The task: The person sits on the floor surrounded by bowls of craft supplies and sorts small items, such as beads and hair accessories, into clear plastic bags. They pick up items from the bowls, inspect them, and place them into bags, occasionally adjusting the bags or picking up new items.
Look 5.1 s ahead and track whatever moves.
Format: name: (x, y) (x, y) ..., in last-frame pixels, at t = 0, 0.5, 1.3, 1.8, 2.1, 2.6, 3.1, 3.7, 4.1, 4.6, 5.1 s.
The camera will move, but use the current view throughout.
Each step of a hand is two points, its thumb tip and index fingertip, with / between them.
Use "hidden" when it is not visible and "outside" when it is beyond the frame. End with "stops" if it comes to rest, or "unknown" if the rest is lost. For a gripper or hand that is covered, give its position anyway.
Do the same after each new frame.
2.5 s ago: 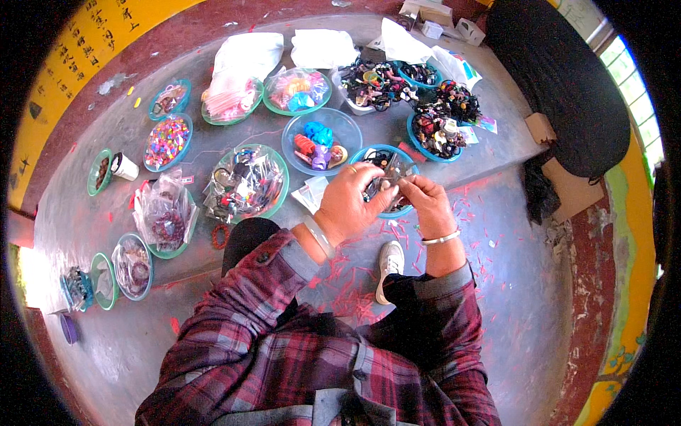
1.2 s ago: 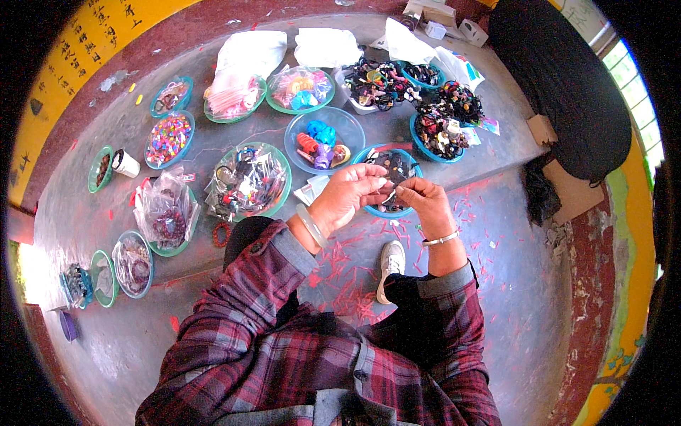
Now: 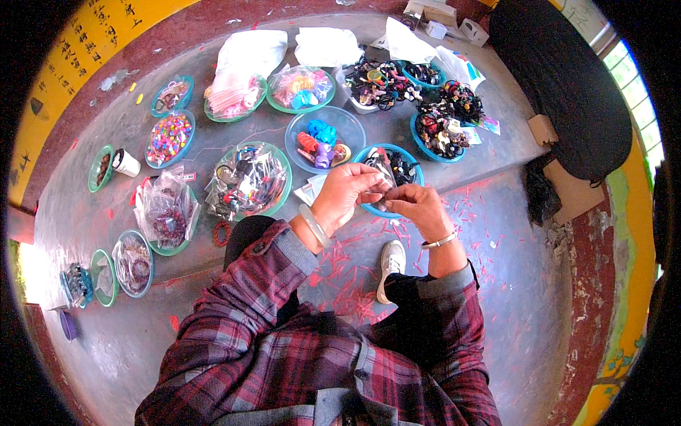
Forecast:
small clear plastic bag: (381, 176) (389, 188) (395, 194) (396, 195) (392, 196) (383, 192) (371, 180) (357, 166) (365, 168) (367, 164) (363, 162)
left hand: (375, 173)/(381, 176) (378, 181)/(381, 181) (387, 193)/(391, 186) (387, 192)/(392, 191) (384, 189)/(389, 188) (389, 199)/(394, 184) (373, 179)/(379, 183) (353, 160)/(361, 165) (353, 156)/(362, 161) stops
right hand: (390, 204)/(390, 201) (394, 194)/(398, 180) (405, 190)/(404, 188) (409, 188)/(404, 189) (405, 197)/(402, 196) (391, 204)/(388, 193) (373, 207)/(370, 172) (434, 170)/(439, 150) (416, 178)/(414, 177) (374, 194)/(374, 196) (365, 189)/(367, 187)

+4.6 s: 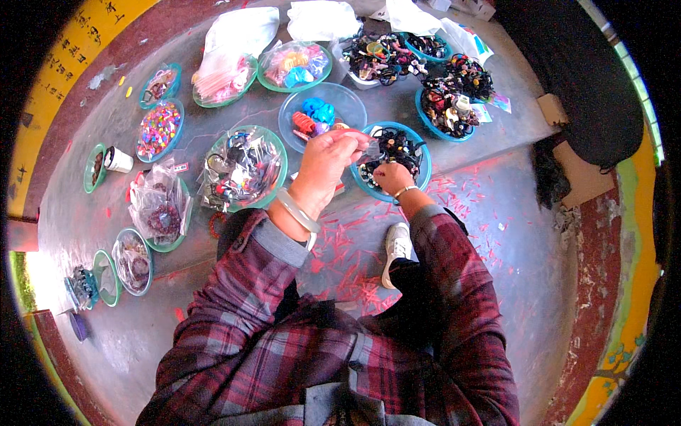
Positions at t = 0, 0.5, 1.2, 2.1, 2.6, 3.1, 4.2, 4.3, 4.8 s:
small clear plastic bag: (368, 149) (363, 146) (366, 151) (383, 173) (385, 180) stops
tan hair tie: hidden hidden (429, 130) (401, 150) (394, 159) (398, 157) (395, 165) (392, 167) (391, 175)
left hand: (353, 135)/(366, 140) (352, 137)/(364, 140) (357, 139)/(368, 145) (378, 162)/(378, 173) (380, 162)/(391, 165) (383, 160)/(393, 163) (386, 160)/(401, 164) stops
right hand: (377, 175)/(378, 178) (367, 170)/(370, 168) (448, 127)/(435, 123) (391, 158)/(400, 144) (393, 166)/(393, 162) (404, 171)/(401, 154) (404, 168)/(404, 163) (402, 169)/(402, 161) (402, 165)/(403, 157)

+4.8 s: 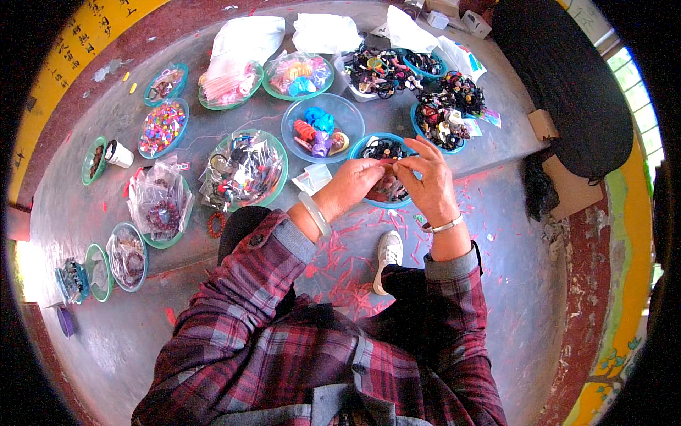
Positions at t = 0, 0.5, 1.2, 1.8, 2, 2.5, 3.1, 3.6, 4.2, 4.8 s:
small clear plastic bag: (387, 183) (383, 176) (391, 171) (387, 170) (385, 168) (386, 167) (381, 167) (383, 171) (383, 175) (382, 178)
left hand: (383, 164)/(397, 167) (377, 157)/(392, 160) (379, 156)/(388, 159) (371, 152)/(380, 155) (367, 148)/(375, 148) (363, 140)/(375, 142) (372, 150)/(382, 151) (382, 164)/(388, 159) (383, 176)/(390, 165) (382, 179)/(389, 171)
right hand: (399, 169)/(400, 163) (402, 163)/(403, 156) (405, 156)/(402, 158) (404, 155)/(399, 159) (400, 159)/(396, 162) (394, 163)/(390, 165) (395, 160)/(395, 151) (394, 163)/(394, 158) (391, 171)/(394, 168) (393, 173)/(393, 170)

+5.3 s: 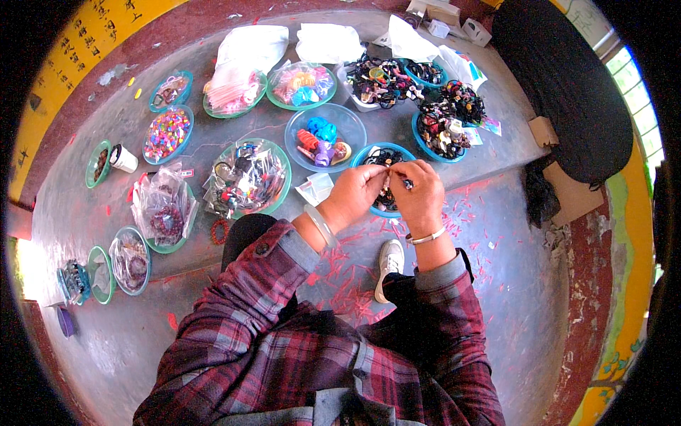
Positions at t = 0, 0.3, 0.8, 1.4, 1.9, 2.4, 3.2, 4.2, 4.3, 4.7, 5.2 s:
red peel-off adhesive strip: hidden hidden hidden hidden hidden hidden (387, 167) (391, 170) (391, 170) (392, 172) (405, 169)
left hand: (386, 177)/(390, 170) (381, 167)/(389, 168) (384, 180)/(390, 169) (387, 179)/(391, 172) (383, 172)/(385, 169) (383, 182)/(390, 171) (381, 170)/(384, 167) (384, 181)/(389, 176) (384, 182)/(391, 175) (385, 173)/(390, 174) (374, 162)/(386, 167)
right hand: (397, 174)/(397, 171) (402, 170)/(403, 165) (394, 176)/(395, 172) (397, 174)/(399, 173) (394, 173)/(394, 170) (394, 177)/(396, 175) (396, 174)/(397, 170) (395, 177)/(397, 172) (396, 178)/(398, 173) (397, 175)/(398, 174) (421, 170)/(419, 171)

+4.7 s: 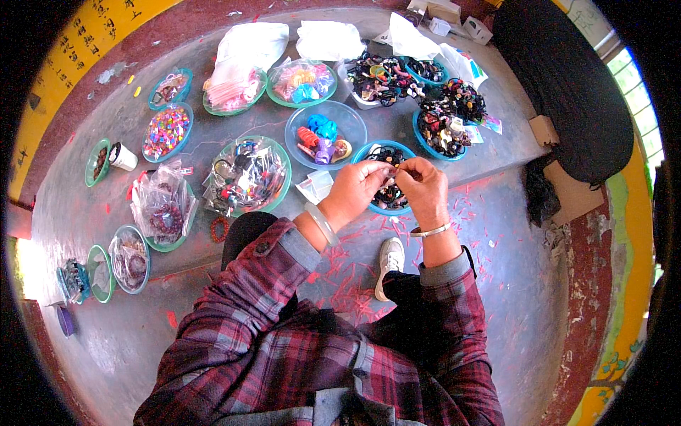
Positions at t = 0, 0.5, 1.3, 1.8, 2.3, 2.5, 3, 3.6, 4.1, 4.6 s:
small clear plastic bag: (388, 182) (381, 179) (373, 177) (377, 181) (379, 182) (380, 182) (382, 183) (379, 183) (379, 184) (383, 187)
red peel-off adhesive strip: (394, 169) (406, 167) (458, 203) (459, 208) hidden hidden hidden hidden hidden hidden
left hand: (387, 171)/(392, 172) (375, 160)/(387, 165) (368, 157)/(377, 161) (371, 160)/(380, 165) (373, 161)/(382, 166) (375, 162)/(384, 167) (378, 163)/(386, 167) (375, 164)/(382, 169) (376, 166)/(383, 170) (379, 165)/(390, 171)
right hand: (399, 173)/(400, 172) (423, 168)/(421, 168) (455, 202)/(454, 200) (459, 200)/(460, 202) (468, 218)/(463, 205) (469, 215)/(465, 206) (471, 211)/(473, 211) (459, 201)/(470, 192) (479, 194)/(467, 200) (460, 174)/(453, 168)

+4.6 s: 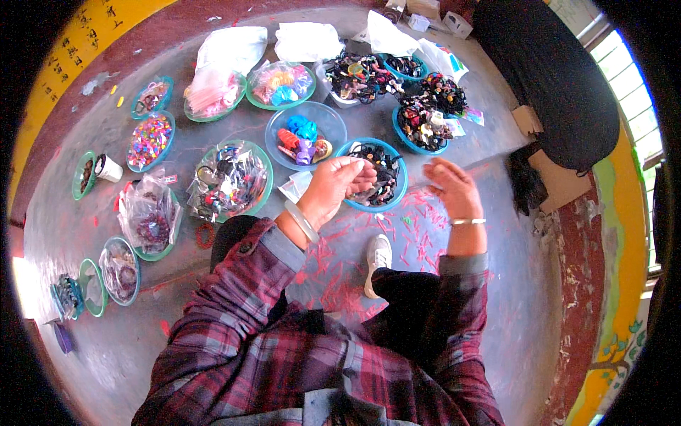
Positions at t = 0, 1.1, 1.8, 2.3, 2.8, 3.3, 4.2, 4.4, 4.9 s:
small clear plastic bag: (364, 184) (378, 187) (375, 193) (378, 189) (373, 188) (377, 192) (378, 194) (377, 193) (375, 186)
tan hair tie: (362, 190) (375, 198) (372, 205) (378, 196) (372, 193) (375, 196) (377, 197) (376, 196) (373, 192)
left hand: (358, 162)/(370, 168) (368, 173)/(373, 173) (365, 169)/(375, 168) (358, 162)/(371, 161) (368, 168)/(371, 170) (376, 177)/(378, 180) (376, 182)/(376, 183) (375, 179)/(379, 182) (362, 163)/(369, 169)
right hand: (441, 167)/(434, 161) (394, 178)/(391, 177) (393, 181)/(391, 173) (397, 183)/(391, 178) (398, 187)/(390, 176) (387, 183)/(386, 179) (387, 188)/(388, 184) (392, 187)/(393, 186) (411, 174)/(409, 169)

